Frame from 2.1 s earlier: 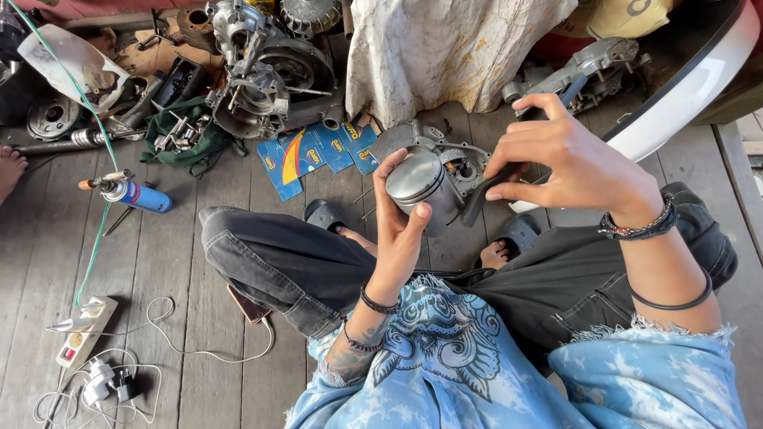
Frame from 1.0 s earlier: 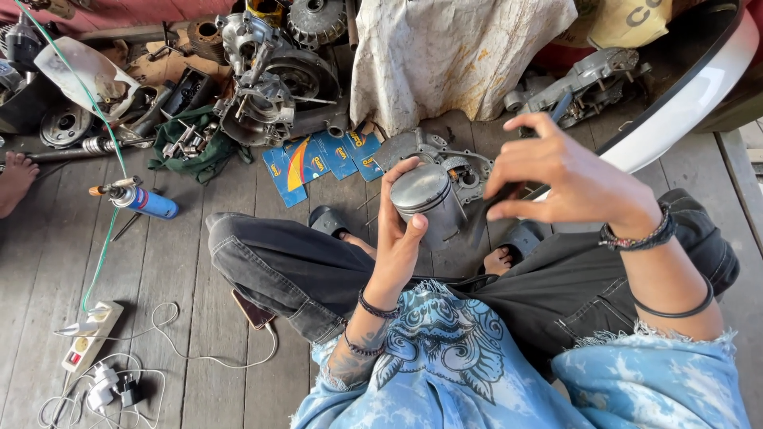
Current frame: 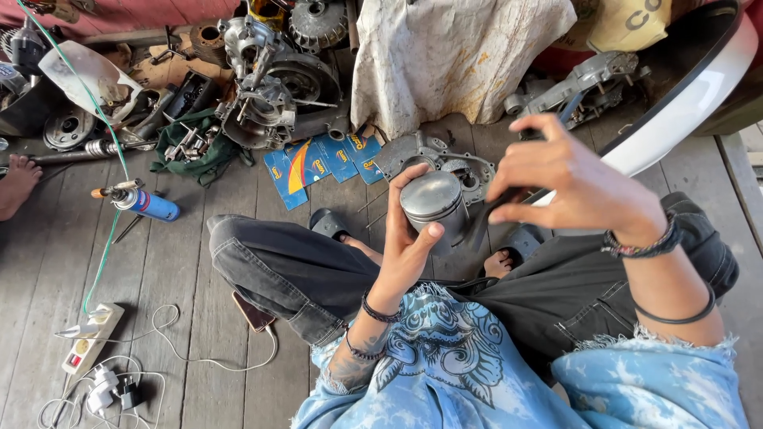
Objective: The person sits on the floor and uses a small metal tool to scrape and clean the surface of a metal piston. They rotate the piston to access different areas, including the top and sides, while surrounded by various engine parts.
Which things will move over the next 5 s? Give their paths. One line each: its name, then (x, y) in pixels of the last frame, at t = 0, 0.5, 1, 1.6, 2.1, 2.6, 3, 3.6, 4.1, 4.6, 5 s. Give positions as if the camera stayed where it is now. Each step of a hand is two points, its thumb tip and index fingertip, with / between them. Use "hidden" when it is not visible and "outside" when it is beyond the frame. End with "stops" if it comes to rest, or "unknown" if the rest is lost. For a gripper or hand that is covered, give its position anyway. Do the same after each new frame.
silver metal piston: (435, 207) (434, 201) (430, 198) (426, 197) (420, 196) (420, 197) (417, 200) (426, 203) stops
black-handled wire brush: (522, 173) (514, 174) (521, 167) (505, 184) (514, 177) (518, 174) (523, 172) (528, 172) (528, 173) (530, 174) (535, 170)
left hand: (436, 225)/(424, 170) (423, 205)/(416, 169) (436, 207)/(411, 166) (427, 204)/(405, 165) (414, 204)/(396, 165) (410, 207)/(397, 165) (400, 215)/(391, 165) (402, 220)/(396, 166) (400, 220)/(399, 165) (403, 223)/(398, 167) (414, 228)/(397, 169)
right hand: (490, 221)/(494, 205) (483, 217)/(485, 200) (478, 215)/(487, 197) (467, 234)/(473, 218) (467, 224)/(480, 209) (473, 223)/(482, 208) (482, 223)/(491, 207) (488, 229)/(497, 210) (491, 226)/(502, 210) (491, 226)/(503, 208) (497, 216)/(502, 195)

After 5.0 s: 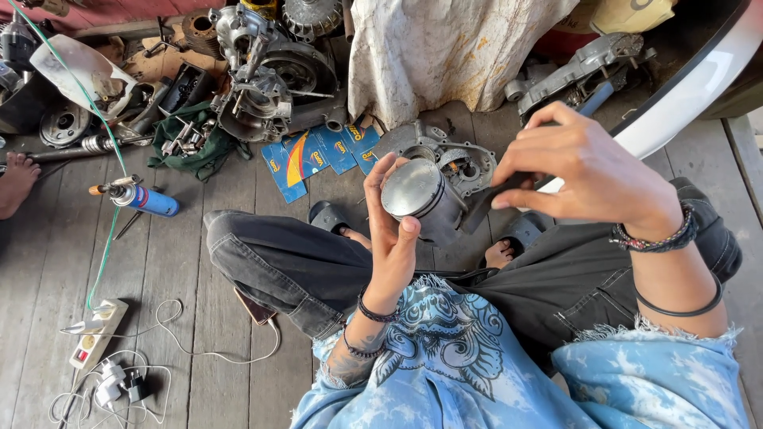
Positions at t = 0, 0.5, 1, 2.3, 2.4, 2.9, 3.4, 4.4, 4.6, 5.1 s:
silver metal piston: (424, 200) (421, 199) (428, 202) (426, 210) (427, 213) (443, 222) (414, 197) (427, 198) (423, 198) (430, 196)
black-handled wire brush: (533, 158) (526, 162) (520, 164) (538, 218) (540, 218) (564, 224) (534, 163) (564, 146) (551, 157) (546, 163)
left hand: (408, 221)/(391, 161) (399, 219)/(387, 158) (407, 219)/(399, 159) (383, 234)/(388, 161) (386, 238)/(388, 163) (404, 263)/(405, 174) (411, 235)/(376, 176) (454, 223)/(414, 187) (448, 223)/(406, 182) (454, 223)/(415, 166)
right hand: (494, 207)/(499, 186) (491, 211)/(498, 192) (489, 212)/(496, 196) (478, 237)/(479, 237) (482, 238)/(484, 233) (520, 234)/(516, 234) (521, 215)/(509, 179) (481, 196)/(532, 171) (471, 210)/(520, 183) (469, 210)/(506, 158)

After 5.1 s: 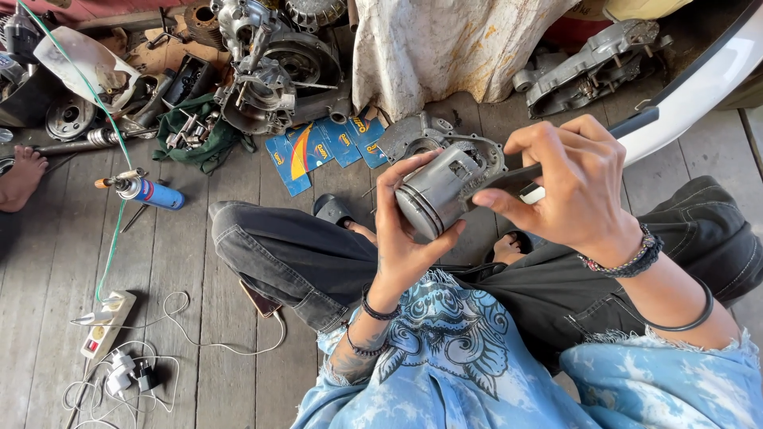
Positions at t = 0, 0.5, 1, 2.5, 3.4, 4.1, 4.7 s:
silver metal piston: (438, 192) (447, 222) (435, 211) (413, 190) (415, 188) (411, 193) (418, 190)
black-handled wire brush: (559, 158) (534, 162) (509, 169) (504, 154) (513, 152) (523, 146) (518, 155)
left hand: (463, 220)/(422, 161) (442, 246)/(448, 179) (420, 228)/(439, 182) (393, 199)/(402, 156) (398, 195)/(402, 155) (387, 206)/(397, 154) (410, 208)/(404, 153)
right hand: (479, 206)/(517, 152) (494, 224)/(503, 191) (462, 232)/(484, 195) (440, 218)/(470, 180) (451, 215)/(479, 180) (463, 207)/(490, 173) (455, 220)/(486, 187)

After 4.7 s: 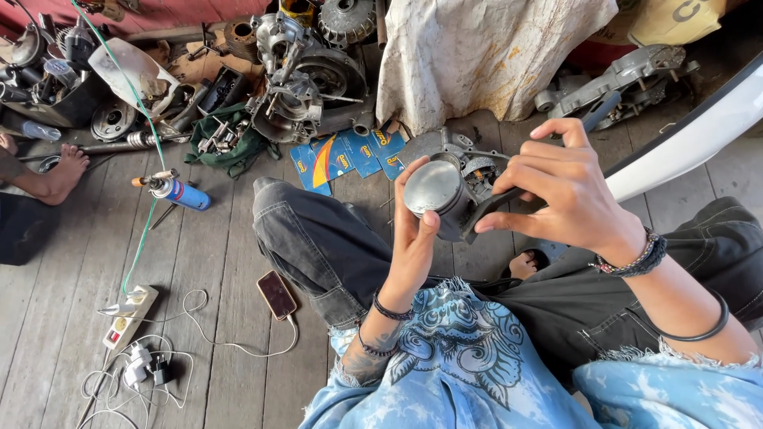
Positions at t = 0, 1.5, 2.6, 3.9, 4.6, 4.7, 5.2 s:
black-handled wire brush: (538, 168) (558, 159) (553, 168) (562, 167) (564, 162) (546, 178) (574, 156)
left hand: (430, 213)/(426, 163) (428, 210)/(427, 159) (434, 222)/(426, 166) (439, 228)/(431, 168) (431, 219)/(424, 166) (431, 220)/(425, 165) (439, 217)/(414, 160)
right hand: (474, 228)/(505, 198) (482, 217)/(511, 184) (473, 232)/(499, 202) (479, 218)/(509, 186) (481, 218)/(512, 188) (463, 238)/(504, 208) (484, 217)/(519, 183)

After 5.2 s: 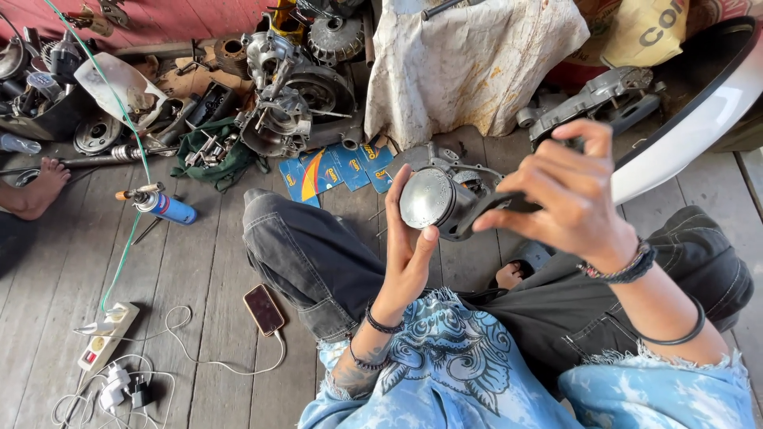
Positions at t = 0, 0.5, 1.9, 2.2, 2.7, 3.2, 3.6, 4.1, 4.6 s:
silver metal piston: (435, 203) (433, 204) (434, 205) (436, 205) (437, 207) (429, 212) (420, 211) stops
black-handled wire brush: (554, 168) (553, 166) (548, 175) (558, 169) (547, 175) (537, 184) (523, 183) (527, 187) (531, 173)
left hand: (430, 226)/(404, 172) (428, 227)/(408, 174) (426, 226)/(411, 176) (428, 227)/(414, 176) (435, 229)/(416, 177) (435, 236)/(417, 182) (420, 235)/(400, 184) (402, 231)/(395, 175) (387, 227)/(393, 174)
right hand: (472, 226)/(504, 194) (474, 221)/(505, 189) (468, 232)/(499, 201) (476, 222)/(510, 191) (473, 230)/(504, 199) (460, 246)/(496, 213) (463, 242)/(485, 210) (460, 240)/(487, 209) (466, 225)/(487, 198)

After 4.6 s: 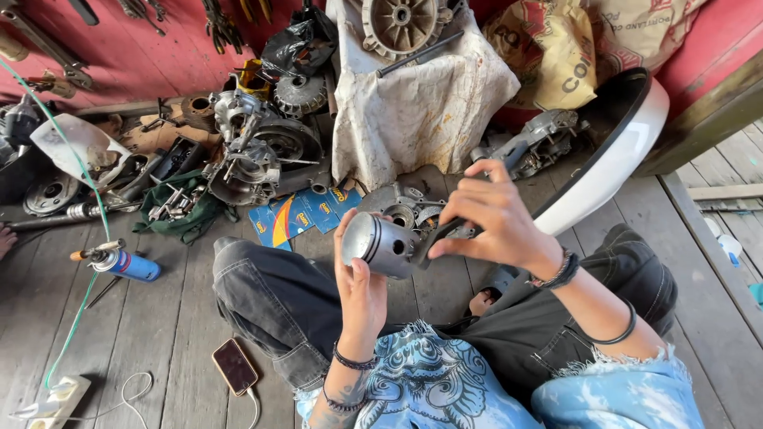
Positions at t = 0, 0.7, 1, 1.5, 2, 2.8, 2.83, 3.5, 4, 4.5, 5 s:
silver metal piston: (380, 244) (381, 244) (376, 241) (365, 238) (380, 236) (402, 248) (402, 248) (419, 183) (424, 127) (420, 124) (396, 99)
black-handled wire brush: (475, 201) (472, 220) (468, 211) (460, 237) (487, 282) (507, 264) (503, 267) (487, 183) (487, 114) (486, 98) (461, 105)
left hand: (351, 261)/(355, 212) (349, 260)/(359, 206) (345, 260)/(352, 204) (341, 258)/(340, 207) (357, 252)/(354, 205) (378, 256)/(389, 210) (378, 254)/(390, 209) (394, 167)/(422, 150) (398, 103)/(428, 98) (403, 94)/(427, 109) (383, 45)/(391, 84)
right hand: (424, 252)/(441, 227) (429, 258)/(449, 240) (431, 232)/(450, 224) (421, 254)/(438, 245) (497, 272)/(484, 272) (512, 267)/(486, 270) (507, 269)/(482, 273) (476, 191)/(454, 204) (475, 121)/(453, 138) (472, 101)/(450, 112) (447, 108)/(427, 120)

